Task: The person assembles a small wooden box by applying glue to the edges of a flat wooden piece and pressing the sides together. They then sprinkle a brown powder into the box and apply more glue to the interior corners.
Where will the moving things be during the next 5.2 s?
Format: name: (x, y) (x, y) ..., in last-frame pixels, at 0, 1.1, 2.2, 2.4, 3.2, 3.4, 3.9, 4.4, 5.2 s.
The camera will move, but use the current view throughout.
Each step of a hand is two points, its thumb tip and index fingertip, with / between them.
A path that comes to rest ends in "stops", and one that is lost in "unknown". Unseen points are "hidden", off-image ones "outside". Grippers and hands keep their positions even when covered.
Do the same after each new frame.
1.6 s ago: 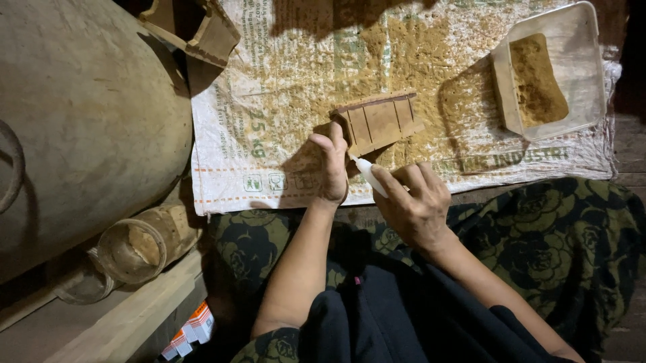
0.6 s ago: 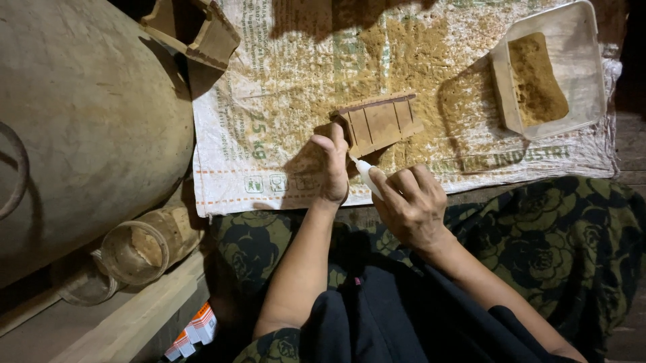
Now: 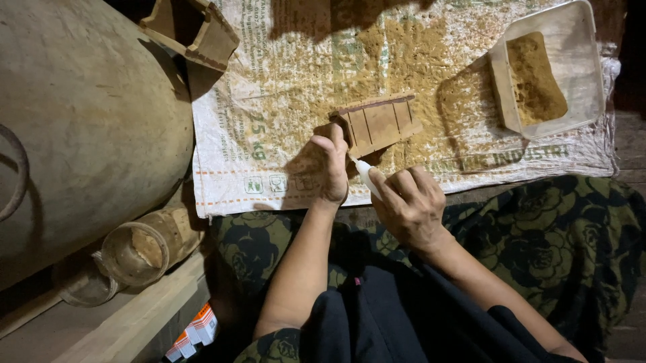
small wooden box: (376, 124) (376, 125) (374, 126) (374, 126) (372, 126) (370, 128) (321, 122) (334, 132) (367, 137)
white glue bottle: (372, 180) (394, 171) (419, 163) (422, 162) (435, 154) (443, 153) outside outside (616, 103)
left hand: (322, 141)/(312, 137) (337, 140)/(325, 127) (332, 139)/(350, 124) (330, 138)/(349, 127) (314, 139)/(347, 131) (309, 148)/(331, 121) (304, 145)/(316, 144) (338, 165)/(316, 140) (375, 158)/(334, 112)
right hand: (375, 180)/(373, 178) (395, 173)/(393, 167) (422, 164)/(416, 156) (426, 162)/(420, 153) (437, 157)/(433, 149) (442, 155)/(443, 147) (643, 109)/outside (555, 110)/(564, 102) (505, 95)/(506, 102)

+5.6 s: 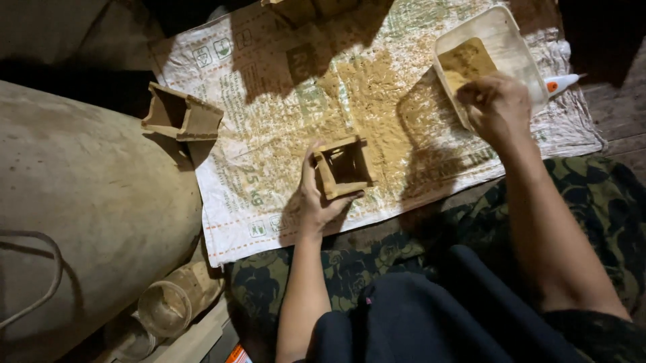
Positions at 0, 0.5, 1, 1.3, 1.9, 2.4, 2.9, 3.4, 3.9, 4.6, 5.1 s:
small wooden box: (341, 168) (353, 172) (356, 171) (355, 171) (359, 178) (369, 177) (361, 180) (362, 180) (362, 181) (352, 172) (354, 166)
left hand: (368, 192)/(318, 138) (368, 199)/(328, 146) (364, 203)/(329, 146) (365, 200)/(330, 145) (372, 201)/(337, 152) (359, 180)/(338, 155) (357, 170)/(345, 152) (350, 169)/(345, 152) (357, 172)/(342, 153) (367, 196)/(326, 153) (371, 195)/(327, 151)
right hand: (462, 103)/(457, 94) (381, 149)/(381, 145) (380, 147)/(380, 134) (372, 148)/(373, 135) (482, 91)/(481, 112) (396, 141)/(393, 140) (357, 158)/(354, 163) (366, 169)/(354, 158) (361, 174)/(345, 163) (493, 109)/(493, 121) (398, 173)/(395, 172)

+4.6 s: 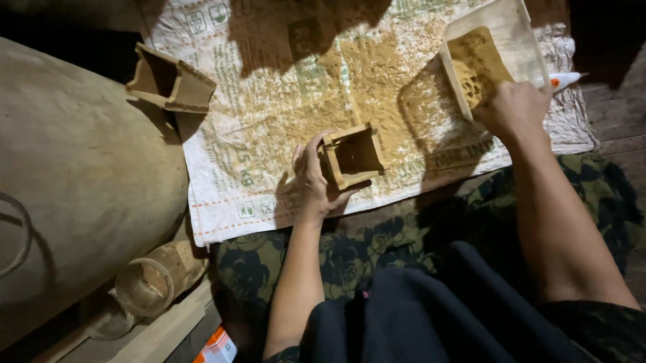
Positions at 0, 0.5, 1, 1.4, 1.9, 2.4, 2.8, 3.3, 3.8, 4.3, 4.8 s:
small wooden box: (351, 157) (353, 152) (354, 154) (351, 152) (357, 156) (361, 153) (362, 150) (361, 150) (360, 151) (354, 153) (342, 147)
left hand: (365, 182)/(326, 135) (368, 182)/(326, 135) (363, 179)/(326, 131) (355, 181)/(319, 136) (354, 162)/(330, 135) (355, 164)/(330, 134) (363, 165)/(332, 134) (358, 176)/(331, 134) (361, 189)/(332, 132) (369, 179)/(329, 130) (359, 175)/(311, 129)
right hand: (493, 104)/(492, 116) (399, 161)/(396, 159) (391, 161)/(394, 159) (386, 165)/(389, 158) (493, 104)/(485, 123) (388, 169)/(384, 169) (360, 172)/(358, 181) (367, 181)/(353, 185) (375, 179)/(354, 184) (401, 149)/(391, 153) (495, 92)/(500, 113)

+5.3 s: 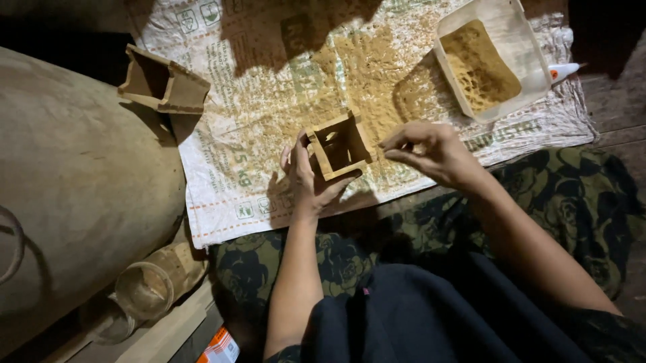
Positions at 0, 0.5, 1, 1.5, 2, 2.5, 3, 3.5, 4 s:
white glue bottle: (560, 73) (560, 73) (558, 75) (557, 76) (487, 140) (417, 179) (412, 180) (410, 182) (407, 183)
right hand: (387, 156)/(386, 153) (379, 156)/(379, 150) (539, 72)/(544, 67) (541, 78)/(563, 79) (473, 145)/(478, 130) (415, 175)/(420, 167) (411, 181)/(413, 172) (407, 182)/(410, 175) (409, 182)/(407, 178)

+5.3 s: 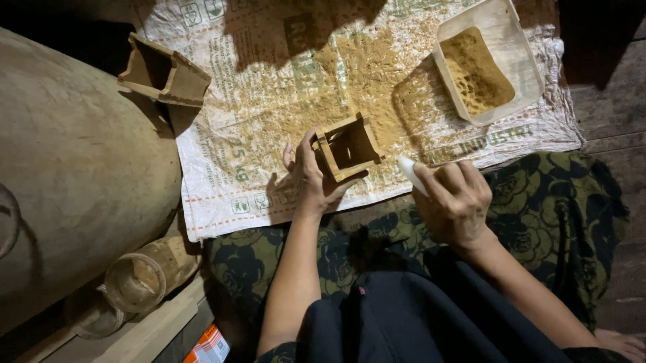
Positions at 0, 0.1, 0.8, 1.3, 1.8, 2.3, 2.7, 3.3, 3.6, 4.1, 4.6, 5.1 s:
small wooden box: (347, 147) (350, 149) (353, 151) (354, 151) (351, 149) (354, 150) (351, 151) (358, 147) (358, 146) (358, 147) (355, 147) (323, 142)
white glue bottle: (414, 175) (422, 171) (397, 134) (405, 133) (366, 138) (363, 141) (364, 139) (385, 184) (374, 182) (375, 183) (383, 180) (584, 73)
left hand: (370, 179)/(318, 128) (367, 181)/(320, 130) (367, 180)/(324, 131) (352, 177)/(321, 133) (371, 179)/(324, 129) (359, 166)/(325, 132) (371, 175)/(325, 130) (362, 172)/(324, 131) (364, 171)/(327, 128) (360, 167)/(325, 131) (366, 168)/(323, 128) (315, 161)/(303, 137)
right hand: (413, 176)/(417, 170) (422, 165)/(422, 161) (403, 129)/(400, 127) (409, 128)/(409, 128) (369, 137)/(369, 130) (366, 139)/(365, 137) (362, 138)/(367, 136) (382, 186)/(383, 175) (371, 183)/(373, 176) (370, 184)/(375, 178) (383, 181)/(385, 173) (568, 77)/(594, 69)

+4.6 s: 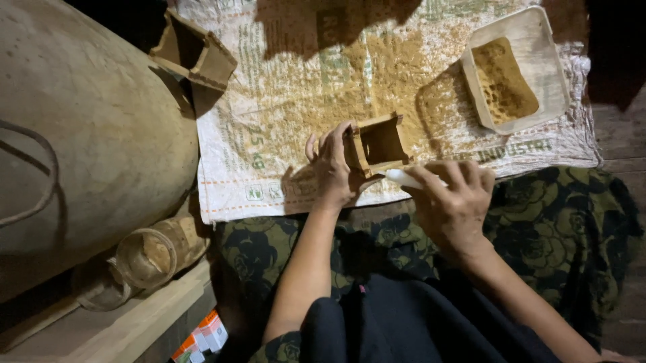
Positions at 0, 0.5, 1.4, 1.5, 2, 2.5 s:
small wooden box: (378, 144) (343, 137) (358, 144) (362, 145) (488, 30) outside
white glue bottle: (406, 178) (607, 93) (555, 101) (567, 92) (556, 101) (556, 101)
left hand: (386, 166)/(348, 122) (334, 155)/(324, 130) (375, 165)/(307, 116) (381, 169)/(315, 117) (487, 74)/outside outside
right hand: (407, 179)/(411, 170) (591, 96)/(617, 90) (550, 112)/(569, 90) (568, 117)/(589, 93) (577, 118)/(607, 95) (578, 109)/(598, 88)

